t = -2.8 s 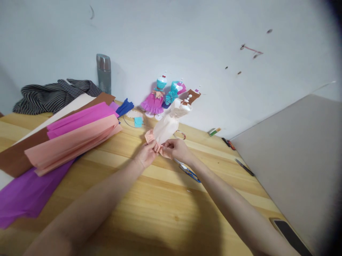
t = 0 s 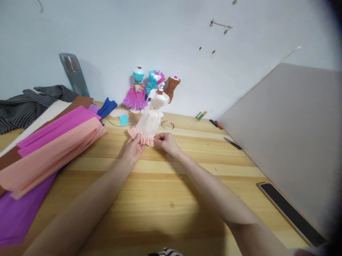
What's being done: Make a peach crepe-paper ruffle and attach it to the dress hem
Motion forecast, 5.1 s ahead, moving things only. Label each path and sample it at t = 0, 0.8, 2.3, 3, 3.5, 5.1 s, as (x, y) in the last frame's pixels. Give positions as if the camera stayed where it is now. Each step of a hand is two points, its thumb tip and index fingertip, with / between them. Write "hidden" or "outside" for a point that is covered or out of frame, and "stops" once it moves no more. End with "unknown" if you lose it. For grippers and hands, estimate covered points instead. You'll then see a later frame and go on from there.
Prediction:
left hand: (142, 132)/(141, 132) (140, 132)/(140, 133) (149, 138)/(145, 125) (149, 139)/(149, 129) (150, 136)/(147, 127) (152, 138)/(151, 130)

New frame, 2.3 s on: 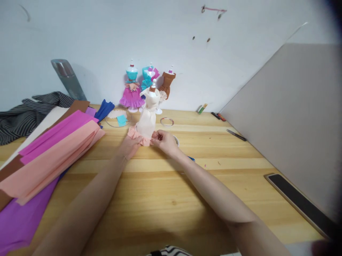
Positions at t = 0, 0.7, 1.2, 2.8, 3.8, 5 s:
left hand: (146, 138)/(141, 125) (146, 138)/(145, 128) (146, 135)/(143, 126) (148, 137)/(148, 129) (147, 136)/(145, 128) (149, 139)/(148, 129)
right hand: (152, 141)/(153, 140) (154, 141)/(154, 142) (151, 142)/(152, 142) (147, 142)/(150, 142) (148, 140)/(149, 144) (149, 143)/(145, 140)

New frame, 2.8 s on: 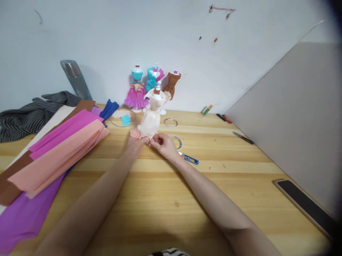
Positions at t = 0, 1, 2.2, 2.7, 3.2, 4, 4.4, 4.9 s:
right hand: (151, 142)/(154, 142) (152, 139)/(152, 144) (153, 143)/(148, 139) (151, 147)/(147, 141) (164, 93)/(160, 81) (166, 81)/(164, 86) stops

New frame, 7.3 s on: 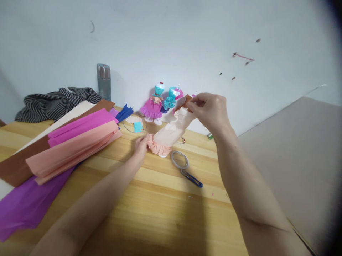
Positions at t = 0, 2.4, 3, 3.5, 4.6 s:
peach crepe-paper ruffle: (158, 148) (164, 147) (165, 150) (163, 149) (163, 146)
mini mannequin in cream paper dress: (174, 129) (180, 128) (180, 132) (179, 131) (176, 125)
left hand: (149, 134)/(152, 138) (166, 153)/(164, 153) (161, 135)/(157, 144) (158, 136)/(153, 141) (153, 135)/(153, 137)
right hand: (192, 105)/(188, 106) (197, 101)/(194, 106) (195, 106)/(191, 107) (196, 105)/(192, 105) (181, 147)/(181, 140)

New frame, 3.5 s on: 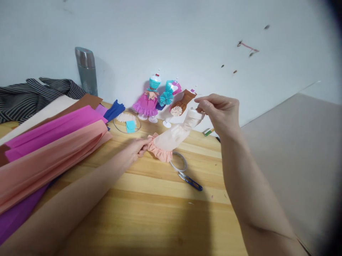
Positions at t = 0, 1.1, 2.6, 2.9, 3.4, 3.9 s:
peach crepe-paper ruffle: (160, 152) (160, 148) (160, 144) (159, 146) stops
mini mannequin in cream paper dress: (179, 132) (174, 125) stops
left hand: (154, 138)/(149, 144) (148, 136)/(148, 138) (153, 134)/(149, 133) (154, 132)/(150, 134) (158, 135)/(153, 137) (153, 132)/(154, 135)
right hand: (200, 102)/(196, 103) (179, 149)/(179, 140) (176, 148)/(176, 141) (174, 143)/(174, 131) (172, 136)/(176, 120) (172, 129)/(175, 121)

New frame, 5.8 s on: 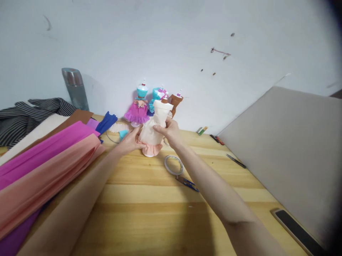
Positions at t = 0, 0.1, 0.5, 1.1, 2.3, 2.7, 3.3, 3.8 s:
peach crepe-paper ruffle: (152, 150) (149, 151) (149, 152) (148, 149) (141, 145) (141, 150) (136, 151) (139, 155)
mini mannequin in cream paper dress: (156, 124) (155, 126) (153, 129) (143, 124) (134, 119) (135, 122) (135, 126) (144, 128)
right hand: (153, 127)/(154, 122) (152, 127)/(153, 122) (149, 133)/(150, 124) (164, 142)/(161, 140) (155, 142)/(157, 136) (151, 145)/(151, 141) (153, 146)/(154, 145) (154, 153)/(153, 149)

